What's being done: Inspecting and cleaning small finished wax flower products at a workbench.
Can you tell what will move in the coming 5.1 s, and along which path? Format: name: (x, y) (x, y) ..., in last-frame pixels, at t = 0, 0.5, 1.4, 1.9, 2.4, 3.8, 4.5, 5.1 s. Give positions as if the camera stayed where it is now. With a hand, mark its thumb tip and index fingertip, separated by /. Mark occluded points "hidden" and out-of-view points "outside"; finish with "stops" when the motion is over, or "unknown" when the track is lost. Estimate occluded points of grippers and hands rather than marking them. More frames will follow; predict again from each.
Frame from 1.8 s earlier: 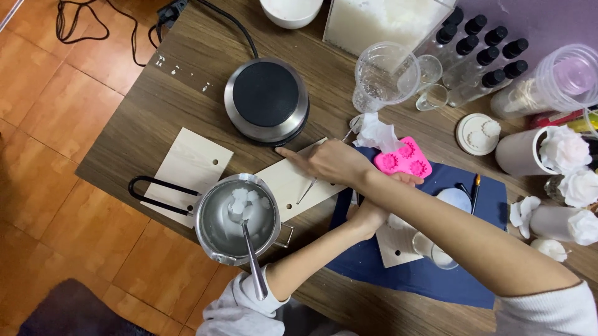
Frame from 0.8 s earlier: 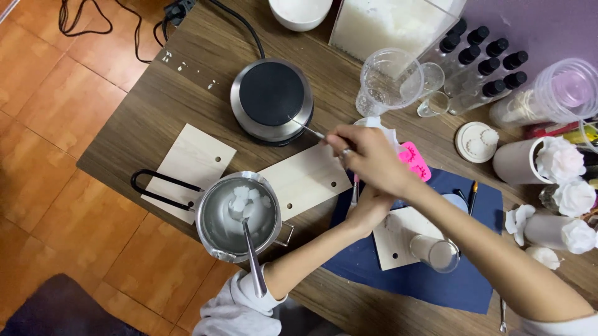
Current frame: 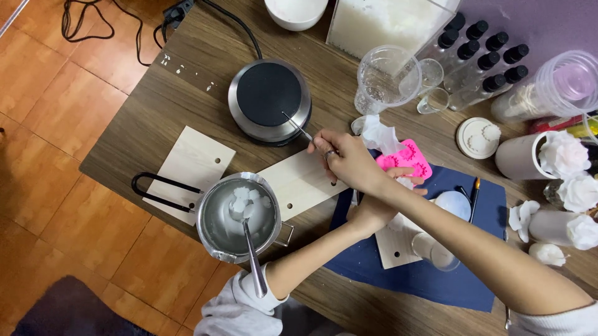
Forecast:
thin metal needle tool: (311, 139) (310, 140) (465, 212) (458, 218) (449, 209) (445, 208) (439, 199) (438, 194)
left hand: (405, 177)/(407, 158) (407, 177)/(406, 157) (411, 191)/(406, 169) (405, 198)/(403, 178) (408, 194)/(405, 178) (413, 188)/(414, 176) (405, 189)/(407, 164) (399, 185)/(399, 170)
right hand: (318, 141)/(312, 155) (318, 144)/(313, 158) (505, 223)/(471, 213) (482, 225)/(469, 220) (477, 217)/(460, 210) (468, 218)/(457, 210) (461, 211)/(448, 202) (465, 207)/(450, 197)

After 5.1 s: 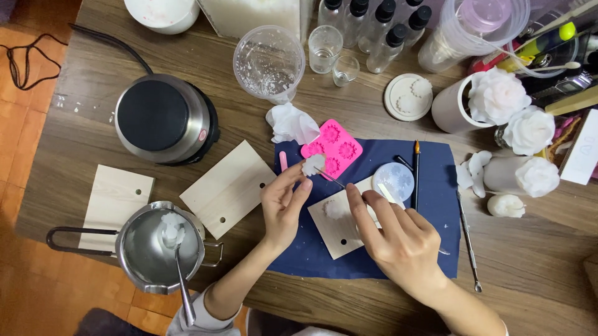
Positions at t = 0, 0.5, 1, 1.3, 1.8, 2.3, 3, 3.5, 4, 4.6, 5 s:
right hand: (370, 194)/(352, 187) (369, 197)/(351, 188) (374, 197)/(353, 187) (374, 200)/(353, 187) (382, 208)/(350, 189) (375, 206)/(349, 190) (349, 200)/(349, 187) (363, 199)/(347, 189) (350, 202)/(346, 190) (350, 200)/(349, 191) (365, 199)/(350, 203)

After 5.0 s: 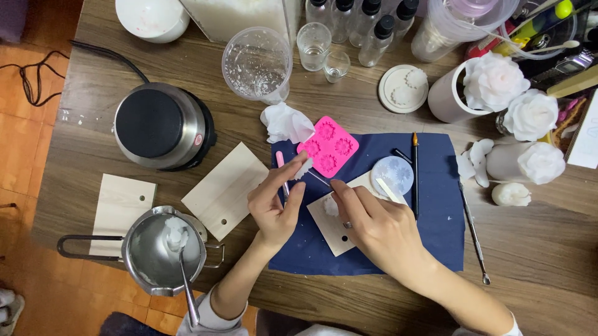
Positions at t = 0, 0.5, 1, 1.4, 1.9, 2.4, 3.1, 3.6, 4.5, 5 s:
thin metal needle tool: (327, 184) (325, 189) (332, 190) (336, 191) (342, 194) (344, 193) (337, 196) (345, 198) (348, 194) (350, 194)
small white wax flower: (304, 169) (303, 176) (310, 176) (310, 176) (311, 177) (312, 177) (310, 177) (312, 180) (317, 180) (317, 181)
left hand: (304, 180)/(303, 162) (303, 189)/(281, 159) (307, 188)/(302, 156) (306, 188)/(305, 156) (309, 190)/(306, 159) (307, 189)/(307, 160) (309, 189)/(308, 162) (311, 192)/(311, 164) (315, 190)/(316, 167) (315, 190)/(316, 167)
right hand: (355, 194)/(341, 198) (343, 192)/(332, 193) (362, 195)/(343, 189) (386, 210)/(348, 189) (387, 205)/(353, 192) (360, 194)/(358, 194) (373, 211)/(349, 197) (355, 203)/(360, 200) (377, 196)/(366, 201) (362, 195)/(366, 195)

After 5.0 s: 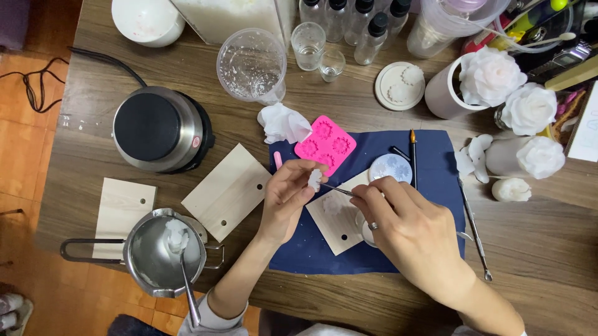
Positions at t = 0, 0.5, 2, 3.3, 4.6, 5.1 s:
thin metal needle tool: (348, 192) (353, 191) (365, 194) (358, 196) (268, 166) (293, 166)
small white wax flower: (315, 180) (317, 186) (323, 203) (321, 201) (246, 154) (264, 163)
left hand: (312, 190)/(314, 166) (302, 191)/(313, 170) (338, 213)/(326, 190) (335, 212)/(324, 187) (247, 160)/(247, 143) (239, 162)/(244, 157)
right hand: (360, 193)/(363, 193) (365, 197)/(363, 191) (387, 200)/(369, 198) (371, 196)/(379, 198) (273, 171)/(274, 163) (296, 169)/(296, 165)

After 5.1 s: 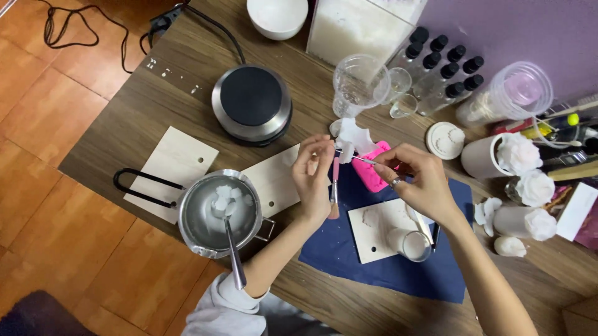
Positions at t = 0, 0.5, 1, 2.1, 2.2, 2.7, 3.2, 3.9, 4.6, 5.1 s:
thin metal needle tool: (372, 162) (388, 172) (403, 175) (346, 142) (344, 148) (334, 147) (311, 131) (306, 126) stops
small white wax flower: (347, 153) (361, 163) (376, 170) (319, 131) (319, 139) (312, 138) (290, 120) (286, 116) stops
left hand: (332, 144)/(333, 142) (352, 153)/(353, 162) (365, 158)/(360, 168) (300, 144)/(308, 127) (302, 142)/(310, 124) (296, 141)/(313, 126) (286, 145)/(299, 126) stops
right hand: (375, 166)/(375, 162) (391, 174)/(390, 172) (408, 177)/(405, 176) (353, 150)/(349, 149) (353, 154)/(350, 153) (343, 154)/(339, 153) (320, 137)/(317, 137) (315, 132)/(314, 135) stops

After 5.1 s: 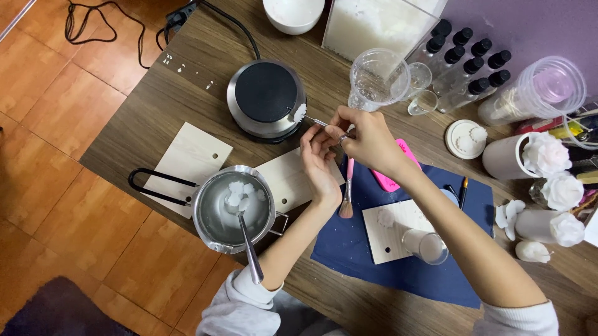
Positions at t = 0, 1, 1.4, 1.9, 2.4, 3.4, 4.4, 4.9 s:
thin metal needle tool: (320, 123) (435, 214) (432, 213) (431, 212) (431, 214) (437, 211) (437, 222) (429, 224)
small white wax flower: (300, 113) (409, 211) (407, 213) (406, 214) (405, 214) (403, 215) (430, 212) (434, 217)
left hand: (303, 140)/(316, 126) (427, 233)/(418, 187) (419, 222)/(420, 198) (418, 221)/(423, 197) (419, 222)/(423, 198) (415, 222)/(416, 198) (424, 205)/(443, 204) (431, 211)/(443, 212)
right hand: (332, 128)/(332, 132) (435, 214)/(434, 212) (433, 212)/(433, 211) (433, 210)/(434, 210) (432, 210)/(435, 212) (441, 210)/(443, 210) (444, 235)/(449, 236) (432, 239)/(434, 235)

